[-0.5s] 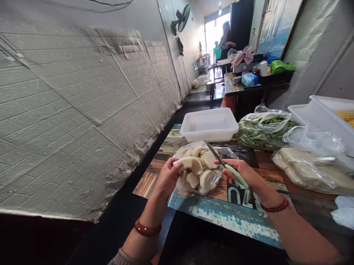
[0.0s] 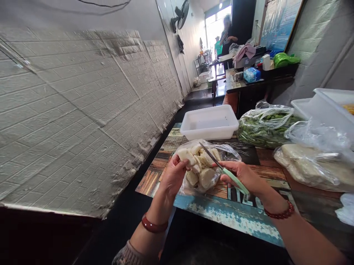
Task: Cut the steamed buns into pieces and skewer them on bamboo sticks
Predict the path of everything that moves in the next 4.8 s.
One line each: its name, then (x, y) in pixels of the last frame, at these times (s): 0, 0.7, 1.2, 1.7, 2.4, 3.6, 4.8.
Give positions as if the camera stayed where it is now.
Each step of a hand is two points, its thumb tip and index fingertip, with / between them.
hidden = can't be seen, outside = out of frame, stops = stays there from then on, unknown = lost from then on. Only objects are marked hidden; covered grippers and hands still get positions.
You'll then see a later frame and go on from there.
partly cut steamed bun: (186, 157) (188, 155) (192, 156) (192, 155) (194, 156) (194, 158) (200, 161)
left hand: (189, 160)/(188, 152) (191, 154)/(192, 154) (198, 159)/(193, 152) (197, 159)/(194, 153) (200, 161)/(197, 153) (192, 157)/(193, 153) (203, 161)/(203, 160)
right hand: (217, 178)/(211, 168) (218, 182)/(214, 164) (216, 189)/(212, 166) (217, 186)/(213, 165) (218, 189)/(212, 169) (217, 183)/(212, 168) (215, 183)/(210, 169)

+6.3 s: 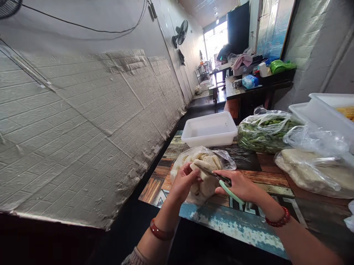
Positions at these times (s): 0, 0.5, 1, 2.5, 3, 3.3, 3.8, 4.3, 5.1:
green-handled scissors: (220, 180) (219, 180) (232, 164) (222, 139) (221, 113) (228, 106) (237, 141) (248, 164) (345, 164)
plastic bag of bun slices: (202, 175) (202, 175) (202, 174) (195, 175) (191, 165) (193, 161) (195, 173) (203, 167) (195, 166)
left hand: (201, 169)/(201, 165) (201, 170)/(200, 165) (191, 161)/(188, 154) (187, 191)/(189, 178) (157, 157)/(160, 161) (156, 149)/(161, 152) (162, 168)/(174, 169) (203, 159)/(207, 153) (225, 218)/(232, 211)
right hand: (216, 190)/(211, 174) (214, 185)/(213, 187) (223, 168)/(221, 159) (214, 145)/(218, 135) (212, 120)/(218, 114) (218, 113)/(225, 106) (228, 147)/(232, 139) (235, 161)/(239, 154) (328, 173)/(347, 160)

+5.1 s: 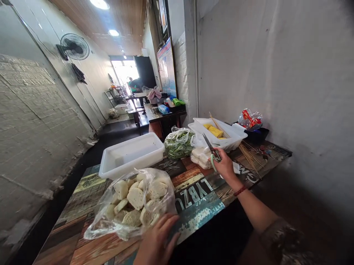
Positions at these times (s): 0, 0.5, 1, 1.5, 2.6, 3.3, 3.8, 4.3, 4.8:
green-handled scissors: (212, 151) (198, 156) (199, 178) (211, 181) (206, 171) stops
plastic bag of whole buns: (202, 158) (196, 160) (183, 176) (182, 179) (164, 170) (169, 165) (170, 165) (166, 165) (171, 167)
left hand: (177, 232)/(180, 218) (184, 228)/(189, 218) (185, 193)/(185, 184) (187, 182)/(189, 187) (166, 173)/(171, 176) (169, 176)/(170, 178) (159, 171)/(164, 175) (174, 178)/(174, 178) (173, 177)/(174, 179)
right hand: (211, 158)/(213, 149) (197, 160)/(197, 152) (192, 180)/(192, 169) (213, 182)/(207, 176) (175, 174)/(173, 174) (175, 175)/(173, 177) (178, 168)/(179, 173) (186, 173)/(173, 173) (176, 170)/(174, 166)

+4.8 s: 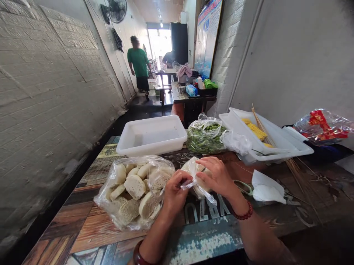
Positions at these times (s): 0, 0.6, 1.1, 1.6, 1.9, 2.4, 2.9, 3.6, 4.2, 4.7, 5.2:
plastic bag of whole buns: (196, 177) (198, 177) (200, 176) (208, 171) (204, 184) (202, 211) (198, 190) (201, 191) (200, 187) (201, 184) (199, 175)
left hand: (192, 180)/(193, 183) (189, 177)/(191, 178) (192, 181)/(192, 182) (173, 178)/(177, 182) (158, 205)/(158, 196) (221, 240)/(228, 233) (180, 210)/(181, 203) (199, 214)/(198, 205) (202, 222)/(200, 224) (201, 202)/(206, 193) (200, 188)/(201, 176)
right hand: (198, 172)/(196, 164) (195, 179)/(196, 181) (210, 162)/(209, 164) (226, 152)/(226, 152) (223, 153)/(223, 156) (225, 178)/(221, 171) (215, 198)/(211, 176) (219, 203)/(212, 185) (225, 211)/(221, 217) (222, 190)/(216, 177) (209, 173)/(208, 161)

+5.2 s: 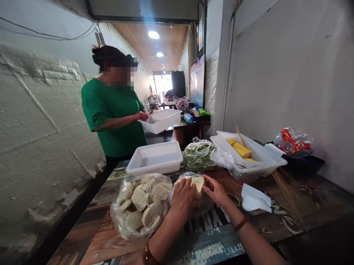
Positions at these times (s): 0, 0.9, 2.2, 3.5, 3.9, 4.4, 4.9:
green-handled scissors: (234, 199) (234, 199) (234, 199) (234, 199) (234, 199) (234, 199) (229, 209)
plastic bag of whole buns: (192, 187) (195, 197) stops
whole white steamed bun: hidden (198, 183) (193, 182) (212, 177) (205, 181) (173, 222) (140, 258)
left hand: (195, 200)/(195, 190) (193, 190)/(195, 183) (193, 189)/(191, 182) (195, 198)/(195, 183) (192, 213)/(191, 199) (176, 236)/(178, 215) (130, 264)/(149, 239)
right hand: (203, 186)/(202, 177) (203, 193)/(201, 174) (203, 189)/(203, 170) (218, 175)/(209, 175) (211, 187)/(206, 179) (191, 226)/(189, 206) (231, 212)/(225, 203)

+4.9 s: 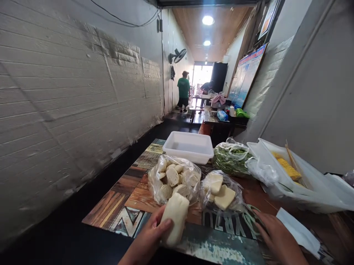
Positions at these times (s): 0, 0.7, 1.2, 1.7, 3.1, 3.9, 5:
green-handled scissors: (251, 219) (275, 233) (215, 199) (199, 174) (187, 180) (152, 191) (161, 177)
whole white steamed bun: (174, 219) (134, 211) (140, 196) (152, 193) (140, 194) (123, 209) (108, 225)
left hand: (170, 219)/(180, 207) (125, 208)/(144, 199) (131, 195)/(148, 182) (146, 189)/(158, 178) (138, 190)/(149, 181) (119, 202)/(133, 194) (101, 220)/(116, 212)
right hand: (257, 224)/(251, 212) (274, 238)/(268, 226) (184, 214)/(190, 188) (189, 180)/(188, 165) (176, 191)/(178, 175) (137, 211)/(131, 189) (155, 189)/(151, 177)

